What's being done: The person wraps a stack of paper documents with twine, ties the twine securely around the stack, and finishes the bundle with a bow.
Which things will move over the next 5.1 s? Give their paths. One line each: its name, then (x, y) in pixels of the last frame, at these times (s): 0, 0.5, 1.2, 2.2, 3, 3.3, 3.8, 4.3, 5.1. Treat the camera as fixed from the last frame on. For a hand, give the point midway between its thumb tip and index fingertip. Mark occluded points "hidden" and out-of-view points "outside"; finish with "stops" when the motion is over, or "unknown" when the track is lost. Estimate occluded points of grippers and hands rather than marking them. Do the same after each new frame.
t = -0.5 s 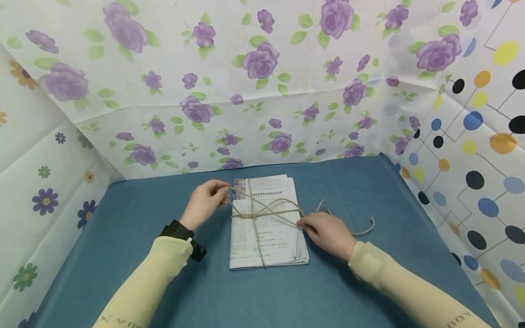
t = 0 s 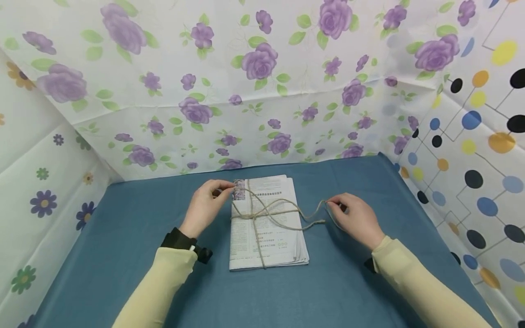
left hand: (232, 188) (242, 198) (241, 199) (242, 202) (243, 201) (244, 202) (246, 204) (232, 192) (194, 191)
right hand: (322, 205) (326, 204) (319, 197) (249, 142) (263, 182) (257, 197) (251, 204) (260, 200) (261, 200)

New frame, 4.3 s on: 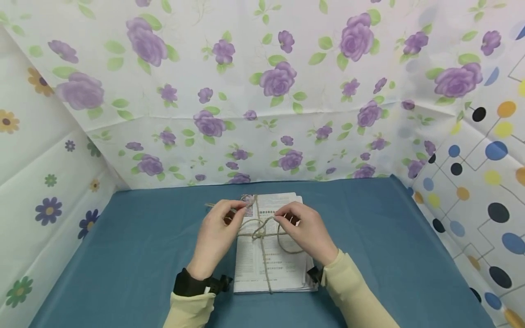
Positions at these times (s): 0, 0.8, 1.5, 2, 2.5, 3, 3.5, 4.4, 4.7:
left hand: (243, 208) (202, 203) (190, 202) (205, 232) (210, 241) (263, 223) (252, 217) (239, 213) (237, 214)
right hand: (272, 218) (273, 218) (274, 217) (273, 218) (271, 218) (269, 214) (274, 228) (236, 266) (270, 245)

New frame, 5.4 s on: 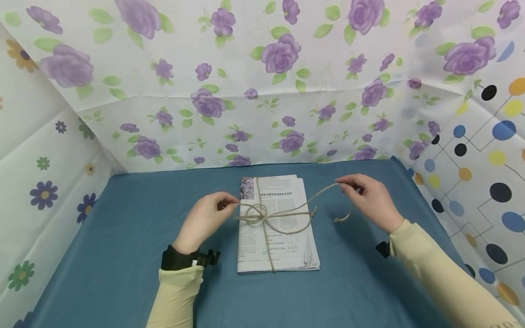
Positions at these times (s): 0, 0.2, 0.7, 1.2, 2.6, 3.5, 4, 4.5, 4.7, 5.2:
left hand: (235, 203) (236, 206) (234, 206) (232, 207) (223, 226) (247, 206) (248, 206) (247, 205) (247, 202) (250, 192)
right hand: (333, 186) (331, 194) (288, 211) (282, 214) (262, 201) (258, 202) (258, 203) (257, 204) (257, 202) (258, 192)

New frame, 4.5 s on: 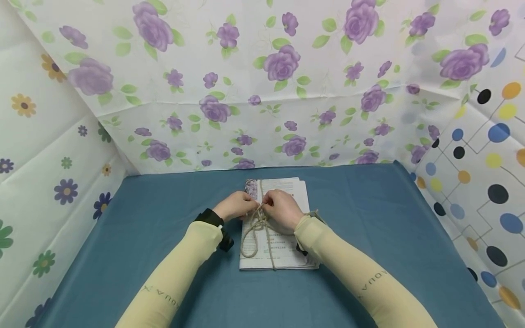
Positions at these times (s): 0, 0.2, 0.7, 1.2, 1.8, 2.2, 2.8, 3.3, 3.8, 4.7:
left hand: (250, 205) (250, 202) (253, 192) (246, 204) (237, 238) (233, 239) (223, 243) (213, 244) (209, 242) (218, 208)
right hand: (260, 204) (260, 202) (261, 193) (257, 194) (268, 195) (274, 198) (293, 191) (299, 189) (303, 189) (296, 180)

